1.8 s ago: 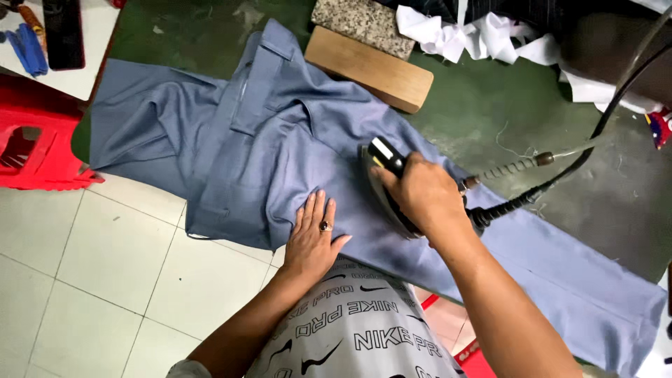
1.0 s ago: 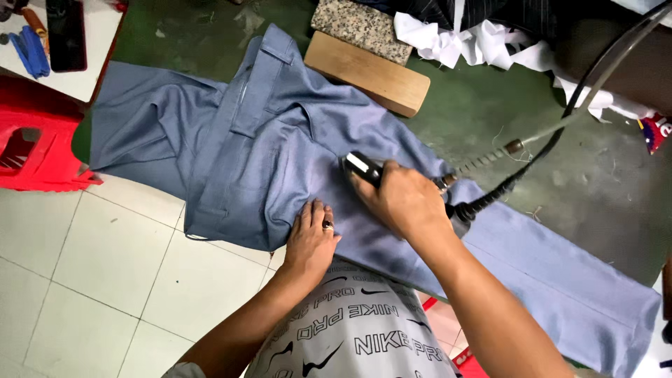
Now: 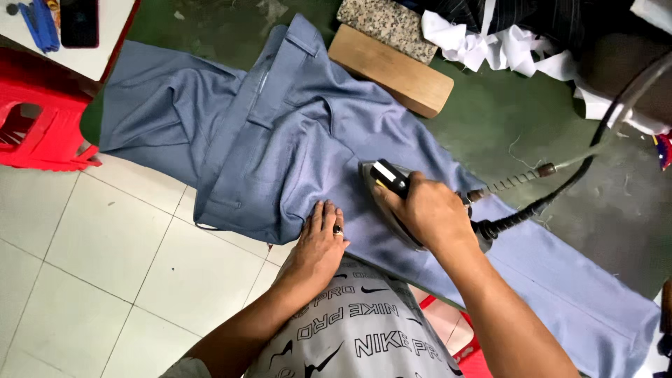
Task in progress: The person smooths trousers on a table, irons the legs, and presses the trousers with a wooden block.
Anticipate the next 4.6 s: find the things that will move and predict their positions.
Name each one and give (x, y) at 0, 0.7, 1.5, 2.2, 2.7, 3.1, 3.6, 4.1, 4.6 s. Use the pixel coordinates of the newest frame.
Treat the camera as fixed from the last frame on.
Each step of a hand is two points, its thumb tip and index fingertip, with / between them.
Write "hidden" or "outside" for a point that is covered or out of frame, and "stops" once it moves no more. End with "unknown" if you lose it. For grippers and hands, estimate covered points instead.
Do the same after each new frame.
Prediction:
steam iron: (418, 207) (401, 210) (489, 256) (437, 199) (398, 209) (371, 194) (446, 225) (532, 263) (567, 294)
wooden block: (391, 70) (391, 70) (391, 70) (391, 70) (391, 70) (389, 72) (387, 73) (459, 159) (422, 197)
left hand: (347, 243)/(337, 213) (329, 237)/(322, 229) (385, 238)/(384, 201) (343, 185)/(378, 115) (343, 179)/(376, 109) (379, 90)/(415, 60) (392, 105)/(415, 54) (459, 144)/(459, 114) (425, 230)/(447, 218)
right hand: (378, 188)/(411, 194) (357, 199)/(387, 207) (447, 259)/(467, 252) (383, 185)/(413, 188) (371, 171)/(394, 181) (362, 148)/(377, 169) (415, 208)/(424, 208) (499, 265)/(509, 259) (535, 291)/(543, 287)

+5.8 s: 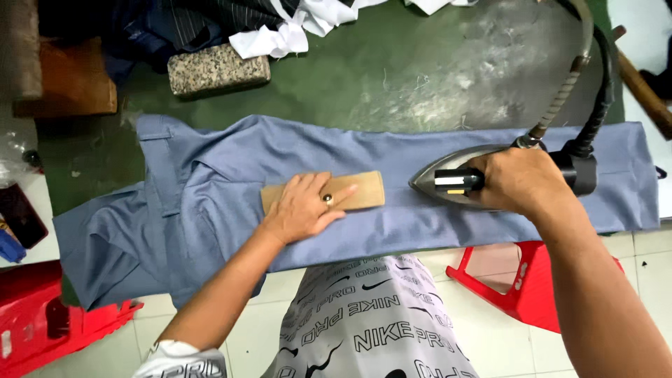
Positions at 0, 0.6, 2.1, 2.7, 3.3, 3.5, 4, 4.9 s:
steam iron: (499, 176) (438, 174) (332, 184) (477, 182) (516, 176) (536, 174) (582, 157) (556, 41)
wooden block: (323, 194) (309, 145) (304, 132) (307, 125) (345, 187) (373, 187) (430, 184) (510, 174)
left hand: (343, 217)/(357, 189) (330, 163)/(335, 133) (274, 221)/(278, 211) (330, 146)/(336, 105) (371, 212)/(385, 184) (399, 211)/(417, 182) (461, 206)/(483, 173) (533, 198)/(562, 158)
right hand: (472, 189)/(476, 177) (389, 203)/(411, 177) (312, 186)/(312, 180) (435, 200)/(443, 179) (471, 198)/(484, 182) (493, 184)/(505, 171) (543, 148)/(552, 135) (555, 52)/(576, 47)

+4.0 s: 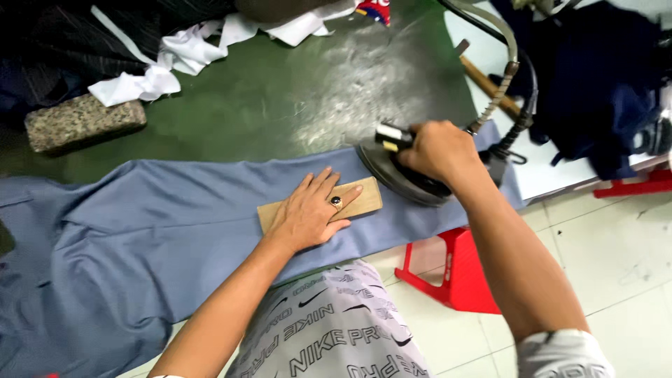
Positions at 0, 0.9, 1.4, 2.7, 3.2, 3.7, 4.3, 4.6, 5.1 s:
blue-grey trousers: (236, 226) (236, 226) (219, 241) (40, 187) (46, 225) (144, 235) (146, 236) (156, 228) (170, 222)
steam iron: (425, 168) (389, 69) stops
wooden block: (319, 207) (391, 185) (233, 99) (216, 83) stops
left hand: (351, 224)/(362, 190) (415, 204)/(429, 166) (250, 138)/(253, 131) unknown
right hand: (402, 162)/(411, 148) (399, 76)/(414, 70) (431, 149)/(418, 122) (383, 186)/(393, 177) (369, 173)/(366, 159) (353, 172)/(367, 161) (358, 195)/(371, 195) (390, 188)/(404, 186) (382, 184)/(393, 181)

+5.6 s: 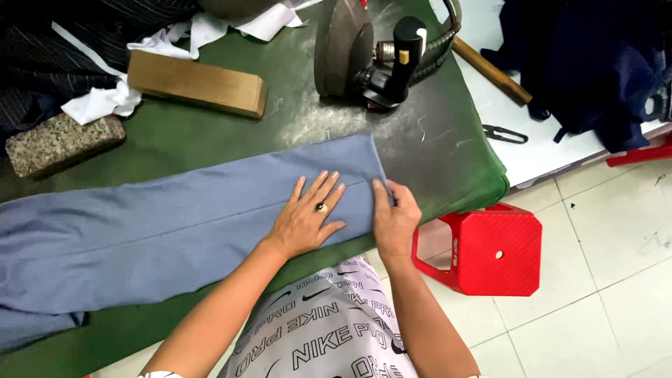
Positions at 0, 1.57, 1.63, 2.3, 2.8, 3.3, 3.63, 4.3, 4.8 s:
blue-grey trousers: (184, 229) (135, 241) (137, 241) (105, 252) (146, 216) (122, 227) (144, 225) (141, 238) (142, 235)
left hand: (346, 225)/(345, 187) (222, 252)/(189, 229) (208, 254)/(175, 232) (231, 278)/(172, 233) (186, 226)/(173, 233) (186, 225)/(177, 233) (176, 241)/(179, 233) (265, 252)/(252, 209) (314, 239)/(314, 203)
right hand: (372, 187)/(375, 185) (378, 171)/(384, 174) (382, 168)/(385, 171) (330, 158)/(323, 125) unknown

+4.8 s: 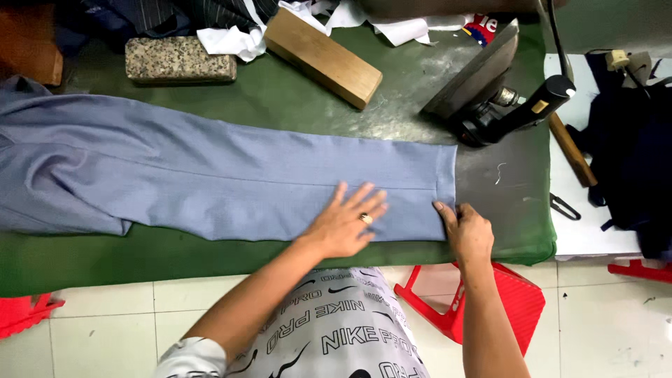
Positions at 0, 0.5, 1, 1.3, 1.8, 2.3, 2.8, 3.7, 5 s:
steam iron: (491, 94) (491, 94) (491, 94) (491, 94) (491, 94) (491, 94) (491, 94) (450, 118) (245, 138)
left hand: (373, 236)/(384, 204) (342, 225)/(341, 192) (258, 187)/(250, 183) (330, 185)/(332, 157) (239, 149)/(232, 140) (266, 161)/(246, 131) (281, 167)/(262, 136) (360, 214)/(359, 208) (173, 130)/(155, 113)
right hand: (437, 205)/(452, 219) (373, 196)/(395, 166) (372, 194)/(400, 164) (354, 183)/(375, 151) (369, 174)/(406, 149) (346, 166)/(381, 143) (361, 181)/(389, 150) (445, 116)/(457, 109) (208, 138)/(245, 126)

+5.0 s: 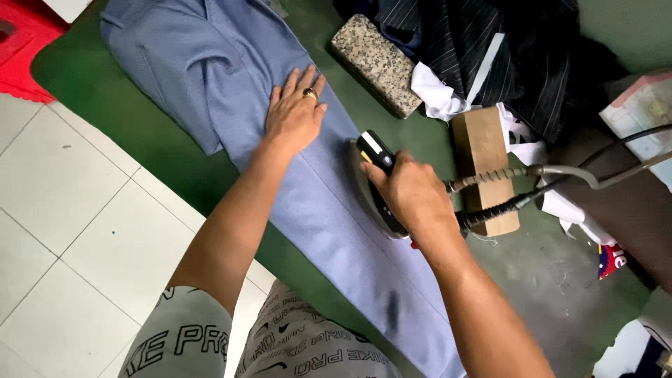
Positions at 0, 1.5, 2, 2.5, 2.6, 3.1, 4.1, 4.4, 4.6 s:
steam iron: (391, 191) (411, 228) (422, 238) (430, 245) (430, 250) (414, 244) (379, 234) (388, 231) (377, 202)
left hand: (324, 107)/(322, 81) (360, 247)/(358, 223) (360, 242)/(331, 203) (359, 240)/(331, 202) (359, 241)/(331, 202) (352, 233)/(338, 200) (323, 155)/(324, 142) (334, 110)/(340, 105) (320, 103)/(332, 93)
right hand: (364, 165)/(395, 178) (383, 200)/(413, 204) (396, 211)/(425, 215) (406, 221)/(434, 221) (405, 226)/(434, 225) (393, 226)/(422, 226) (345, 200)/(375, 208) (373, 184)/(387, 202) (364, 157)/(381, 176)

